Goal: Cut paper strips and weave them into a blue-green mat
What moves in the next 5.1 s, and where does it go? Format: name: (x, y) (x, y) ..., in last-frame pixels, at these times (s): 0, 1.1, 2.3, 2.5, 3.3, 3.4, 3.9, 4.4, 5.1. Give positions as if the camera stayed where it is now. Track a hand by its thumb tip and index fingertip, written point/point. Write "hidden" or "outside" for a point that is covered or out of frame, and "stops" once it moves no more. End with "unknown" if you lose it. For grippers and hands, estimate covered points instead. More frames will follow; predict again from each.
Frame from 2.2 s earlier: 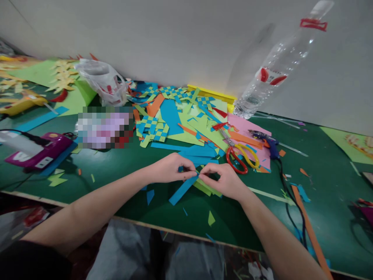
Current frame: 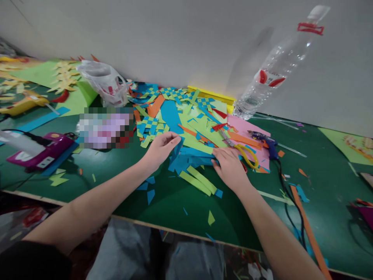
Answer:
interlocked blue and green paper strips: (188, 141) (187, 140) (189, 143) (189, 143) (189, 143) (189, 143) (189, 144) (190, 147) (194, 153)
folded blue paper strip: (201, 161) (204, 159) (218, 159) (217, 159) (217, 159) (217, 159) (218, 159) (219, 161) (225, 160)
left hand: (181, 138)/(179, 144) (181, 136)/(179, 142) (183, 138)/(180, 143) (183, 138)/(180, 143) (184, 138)/(180, 143) (184, 138)/(181, 143) (184, 139)/(181, 145) (185, 141)/(181, 147) (190, 148)/(186, 153)
right hand: (214, 159)/(210, 152) (218, 157)/(213, 154) (234, 151)/(231, 144) stops

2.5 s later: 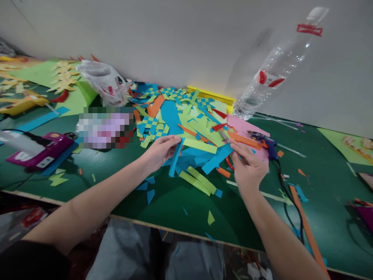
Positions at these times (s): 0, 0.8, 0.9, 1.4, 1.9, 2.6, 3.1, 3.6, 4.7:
interlocked blue and green paper strips: (189, 143) (189, 143) (189, 143) (189, 144) (190, 147) (194, 153) (194, 153) (192, 149) (193, 147)
folded blue paper strip: (217, 159) (217, 159) (217, 159) (217, 159) (219, 161) (225, 160) (220, 162) (219, 164) (225, 167)
left hand: (182, 138)/(180, 143) (184, 138)/(180, 143) (184, 138)/(181, 143) (184, 139)/(180, 145) (185, 141)/(181, 147) (189, 148)/(185, 153) (189, 148)/(185, 154) (188, 145)/(183, 151) (188, 144)/(184, 148)
right hand: (232, 152)/(231, 144) (232, 151)/(230, 145) (232, 152)/(231, 145) (232, 152)/(232, 145) (232, 152)/(232, 145) (231, 151)/(230, 145) (229, 151)/(225, 146) (227, 152)/(223, 148) (222, 154)/(219, 149)

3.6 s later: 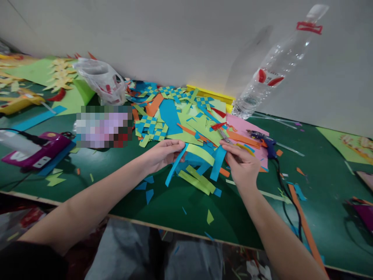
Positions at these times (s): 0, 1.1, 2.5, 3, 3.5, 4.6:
folded blue paper strip: (218, 163) (224, 166) (210, 171) (211, 174) (208, 169) (212, 163)
left hand: (187, 144)/(182, 151) (187, 143)/(183, 148) (184, 141)/(182, 144) (189, 148)/(186, 153) (189, 147)/(186, 153) (192, 152)/(187, 152)
right hand: (226, 151)/(222, 147) (221, 153)/(218, 149) (220, 155)/(212, 153) (216, 158)/(216, 150) (217, 156)/(218, 146) (219, 153)/(218, 149)

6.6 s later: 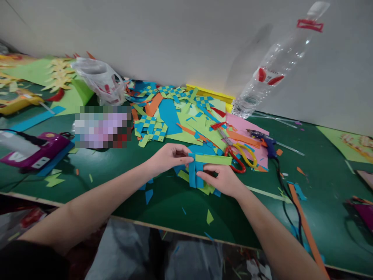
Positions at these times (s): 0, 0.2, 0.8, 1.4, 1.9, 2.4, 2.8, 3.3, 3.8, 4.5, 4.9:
interlocked blue and green paper strips: (199, 159) (198, 156) (196, 159) (195, 163) (195, 163) (196, 163) (196, 163) (196, 161) (194, 158) (190, 146) (188, 143)
folded blue paper strip: (200, 175) (199, 173) (195, 178) (189, 181) (188, 180) (189, 181) (189, 181) (189, 177) (187, 173) (186, 164) (185, 161)
left hand: (195, 160)/(191, 159) (195, 160)/(190, 158) (196, 161)/(193, 159) (195, 160)/(190, 163) (194, 161)/(195, 159) (195, 162)/(196, 160) (195, 162)/(195, 159) (194, 161)/(195, 156) (193, 158)/(192, 157) (186, 146)/(184, 147) (185, 143)/(181, 147)
right hand: (197, 174)/(205, 183) (203, 168)/(207, 171) (207, 161)/(201, 166) (204, 164)/(200, 160) (204, 164)/(200, 160) (204, 164)/(200, 160) (204, 164)/(200, 161) (206, 162)/(202, 159) (207, 160)/(204, 156) (215, 152)/(217, 156) (197, 181)/(205, 176)

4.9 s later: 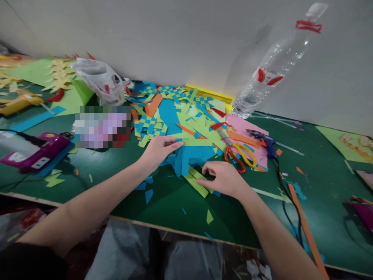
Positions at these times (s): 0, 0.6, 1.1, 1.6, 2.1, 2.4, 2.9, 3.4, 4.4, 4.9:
interlocked blue and green paper strips: (188, 143) (187, 141) (187, 141) (186, 139) (188, 143) (190, 148) (191, 150) (190, 149) stops
folded blue paper strip: (185, 161) (185, 159) (185, 159) (185, 157) (185, 163) (184, 167) (184, 169) (184, 167) stops
folded blue paper strip: (197, 161) (197, 161) (200, 159) (218, 169) (221, 162) (224, 164) (218, 166) (217, 165) (212, 164) (212, 164)
right hand: (197, 181)/(205, 176) (206, 165)/(206, 160) (210, 161)/(208, 160) (223, 149)/(219, 147) (225, 148)/(226, 144) (224, 147)/(225, 144) (220, 151)/(220, 147) stops

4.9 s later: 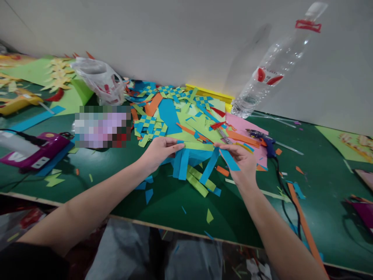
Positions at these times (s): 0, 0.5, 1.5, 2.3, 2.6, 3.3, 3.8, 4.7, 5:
folded blue paper strip: (212, 163) (214, 165) (213, 166) (221, 170) (222, 173) (208, 171) (217, 166) (212, 164) (207, 162)
left hand: (186, 145)/(183, 147) (187, 146)/(184, 149) (187, 148)/(184, 151) (189, 153)/(187, 153) (188, 152)/(186, 153) (188, 152)/(186, 152) (186, 147)/(183, 150) (185, 145)/(182, 147) (185, 144)/(182, 147)

